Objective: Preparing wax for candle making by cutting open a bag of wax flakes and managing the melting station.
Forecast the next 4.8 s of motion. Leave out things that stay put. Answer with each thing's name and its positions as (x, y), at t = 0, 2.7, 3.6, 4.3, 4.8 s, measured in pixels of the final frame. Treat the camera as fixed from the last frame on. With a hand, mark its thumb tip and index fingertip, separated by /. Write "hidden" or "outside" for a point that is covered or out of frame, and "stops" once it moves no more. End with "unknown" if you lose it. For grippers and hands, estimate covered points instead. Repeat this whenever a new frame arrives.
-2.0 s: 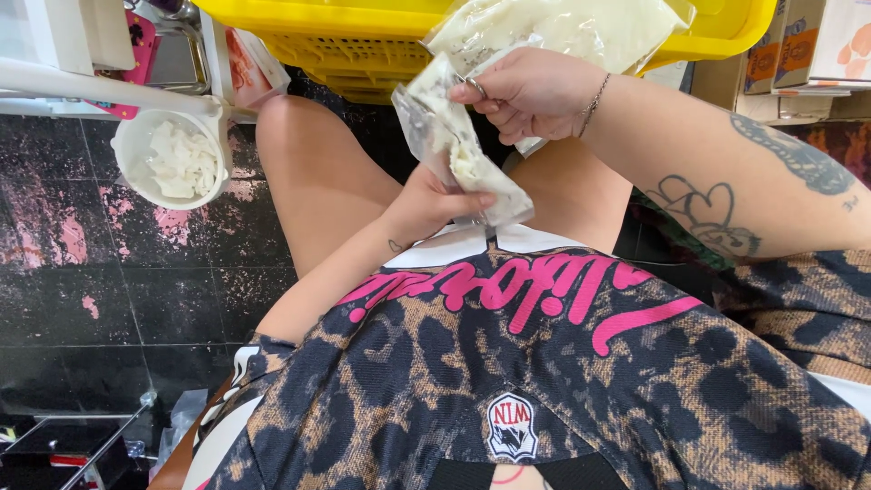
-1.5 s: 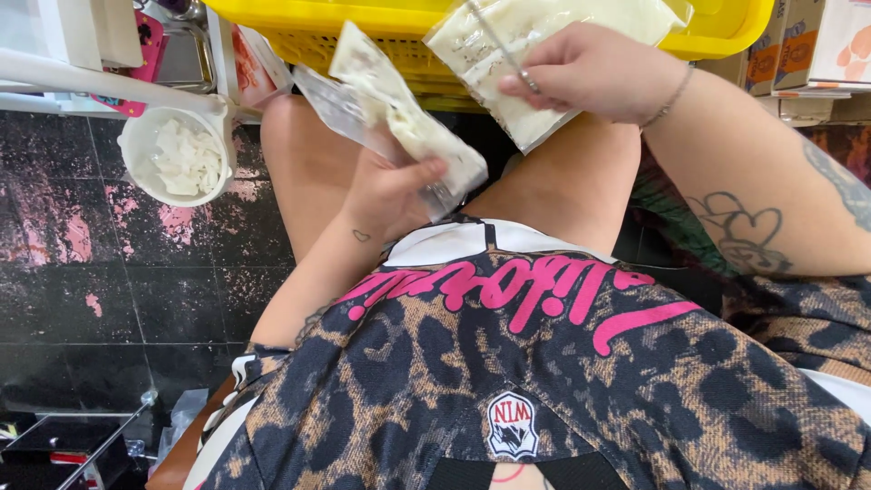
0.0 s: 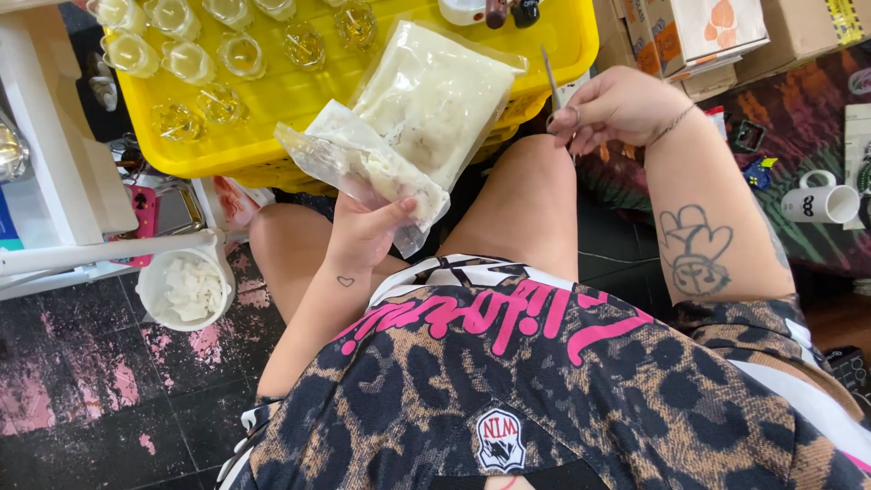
cut-open plastic bag of wax: (370, 170) (321, 104) (428, 62) (420, 65) (359, 49)
small metal scissors: (555, 93) hidden hidden outside outside
left hand: (409, 203)/(392, 153) (361, 178)/(349, 88) (379, 70)/(422, 65) (357, 50)/(422, 45) (280, 20)/(328, 0)
right hand: (563, 114)/(562, 125) outside outside outside (623, 87)/(609, 112)

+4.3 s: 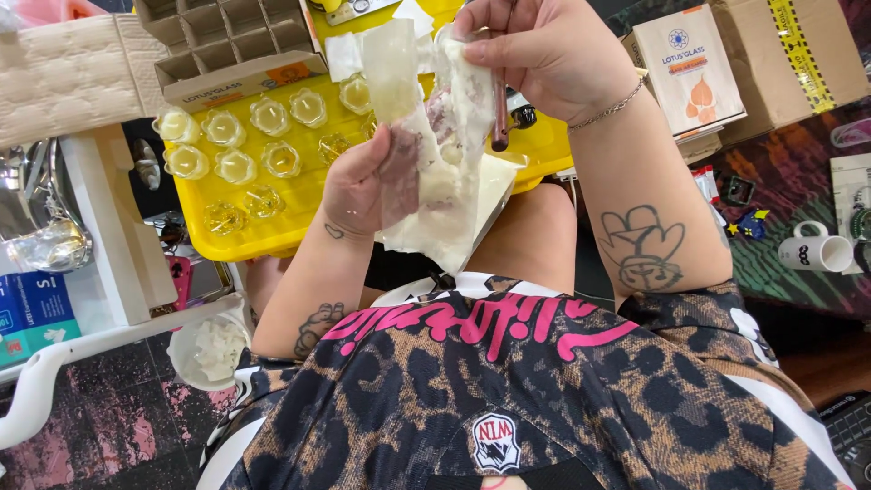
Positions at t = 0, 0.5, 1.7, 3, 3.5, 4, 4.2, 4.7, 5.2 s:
cut-open plastic bag of wax: (433, 136) (380, 126) (412, 97) (431, 61) (443, 72) (449, 82) (454, 85) (457, 89) (452, 93)
pair of wooden chopsticks: (560, 22) (560, 22) (635, 26) outside (660, 9) (595, 91) (587, 91) (591, 86) (580, 84)
left hand: (379, 128)/(434, 119) (315, 110)/(354, 91) (364, 69)/(410, 42) outside/(414, 19) outside/(422, 12) outside/(437, 6) outside/(438, 16) outside/(443, 12) (417, 5)/(434, 27)
right hand: (476, 55)/(467, 34) (617, 139)/(607, 161) (728, 34)/(676, 49) (766, 125)/(690, 108) (733, 141)/(671, 122) (650, 215)/(616, 182) (646, 214)/(611, 183) (665, 204)/(624, 177) (632, 205)/(594, 181)

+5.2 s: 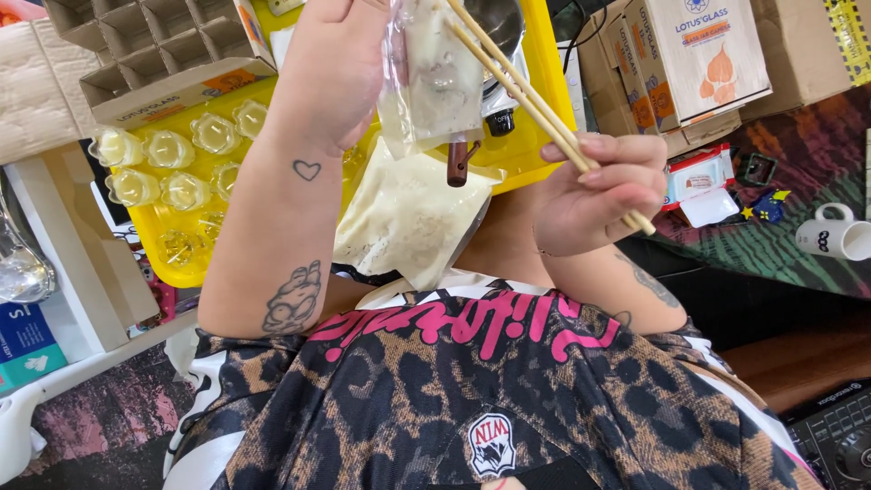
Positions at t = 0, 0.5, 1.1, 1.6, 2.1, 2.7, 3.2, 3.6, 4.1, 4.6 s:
cut-open plastic bag of wax: (433, 79) (429, 76) (394, 77) (400, 72) (418, 75) (440, 73) (439, 82) (441, 84) (420, 77) (383, 83)
pair of wooden chopsticks: (547, 116) (565, 111) (566, 68) (687, 42) (606, 124) (550, 145) (536, 140) (523, 138) (619, 124) (564, 73)
left hand: outside/(407, 3) outside/(408, 9) outside/(366, 9) outside outside (350, 20)/outside (341, 17)/outside (348, 19)/(383, 2) (343, 25)/(375, 32) (301, 50)/(330, 27)
right hand: (631, 206)/(591, 175) (667, 193)/(618, 171) (576, 57)/(577, 82) (840, 58)/(775, 51) (736, 192)/(688, 147) (624, 219)/(603, 181) (623, 232)/(596, 197) (605, 258)/(583, 214) (725, 215)/(669, 183) (601, 71)/(590, 72)

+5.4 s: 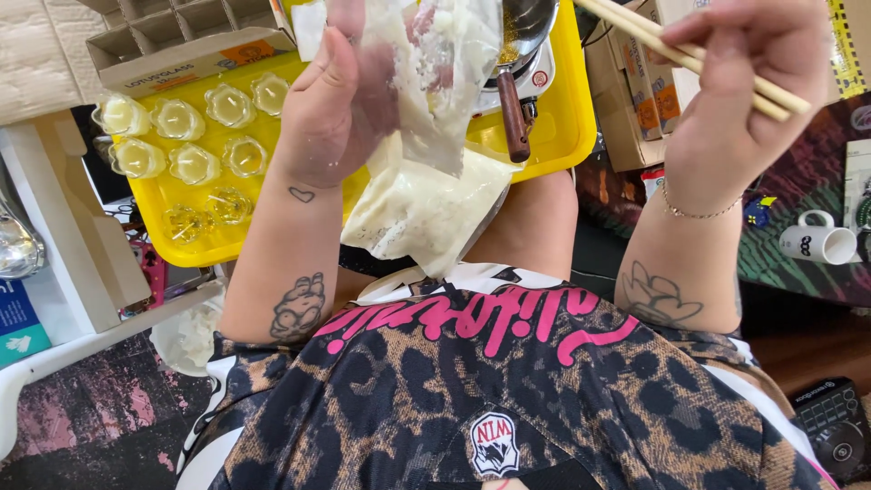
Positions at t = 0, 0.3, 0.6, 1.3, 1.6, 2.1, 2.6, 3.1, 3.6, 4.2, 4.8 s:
cut-open plastic bag of wax: (429, 75) (431, 83) (424, 79) (339, 79) (291, 90) (308, 101) (325, 109) (327, 105) (345, 96) (367, 97) (423, 84)
pair of wooden chopsticks: (687, 54) (698, 73) (690, 92) (710, 77) (643, 123) (479, 139) (479, 126) (482, 122) (648, 110) (689, 28) (705, 103)
left hand: (329, 28)/outside (323, 24)/outside (328, 9)/outside outside (146, 22)/outside (179, 56)/(223, 5) (211, 76)/(236, 6) (215, 71)/(241, 0) (236, 66)/outside (268, 66)/(300, 2) (333, 28)/outside
right hand: (720, 31)/(704, 24) (790, 76)/(792, 63) (825, 113)/(827, 100) (847, 94)/(842, 61) (800, 247)/(748, 188) (489, 179)/(489, 182) (479, 147)/(483, 151) (487, 142)/(487, 152) (691, 131)/(657, 137) (721, 24)/(678, 36) (866, 149)/(791, 144)

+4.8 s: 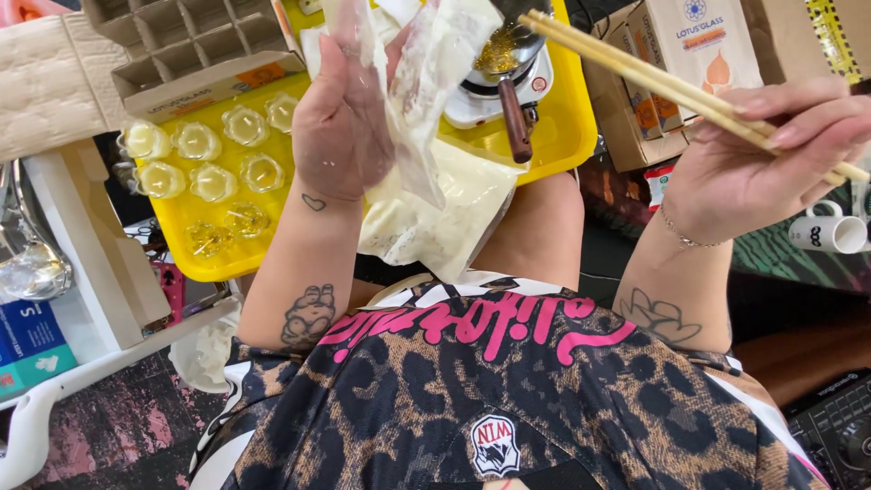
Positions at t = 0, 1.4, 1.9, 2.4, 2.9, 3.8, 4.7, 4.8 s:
cut-open plastic bag of wax: (415, 88) (461, 69) (465, 69) (468, 72) (468, 46) (465, 46) (477, 68) (474, 67)
pair of wooden chopsticks: (694, 98) (619, 138) (655, 140) (627, 140) (575, 181) (555, 162) (618, 140) (629, 136)
left hand: (325, 37)/outside (391, 5)/(415, 38) (415, 8)/(428, 43) (426, 11)/(437, 26) (389, 17)/(403, 28) (382, 20)/(398, 28) (405, 15)/(416, 22) (409, 4)/(418, 22)
right hand: (856, 137)/(783, 135) (775, 217)/(705, 177) (843, 152)/(756, 154) (775, 122)/(697, 150) (699, 233)/(627, 218) (703, 239)/(635, 221) (790, 226)/(699, 208) (803, 223)/(712, 206)

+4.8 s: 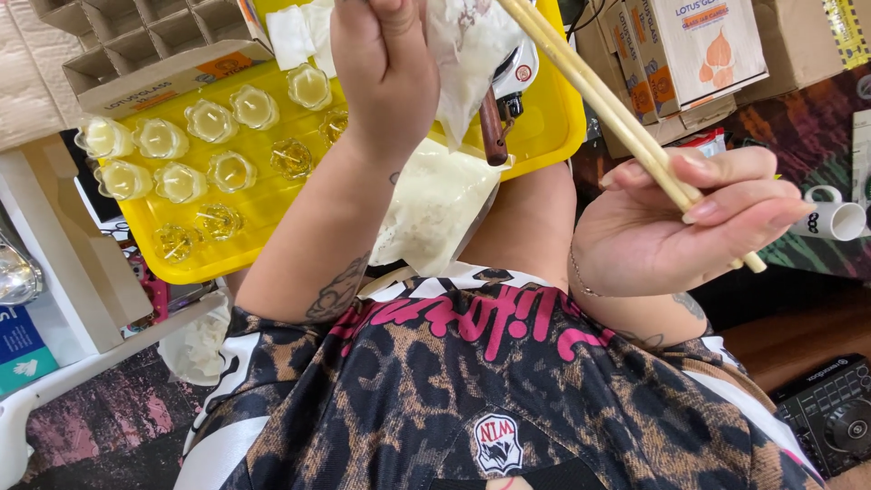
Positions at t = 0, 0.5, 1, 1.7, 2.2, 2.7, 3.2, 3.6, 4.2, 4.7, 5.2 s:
cut-open plastic bag of wax: (463, 57) (463, 55) (469, 62) (479, 73) (484, 73) (478, 69) (472, 65) (436, 52) (376, 61) (374, 62) (373, 70)
pair of wooden chopsticks: (626, 129) (623, 144) (592, 151) (621, 143) (626, 109) (592, 74) (585, 64) (696, 61) (550, 50) (564, 34) (549, 36)
left hand: outside/(401, 9) outside unknown
right hand: (806, 221)/(711, 203) (780, 252)/(702, 216) (731, 232)/(667, 207) (787, 208)/(696, 209) (781, 147)/(706, 178) (729, 104)/(691, 138) (698, 89)/(680, 123) (819, 91)/(747, 115) (560, 73)/(565, 74) (591, 9)/(575, 48) (575, 29)/(576, 68)

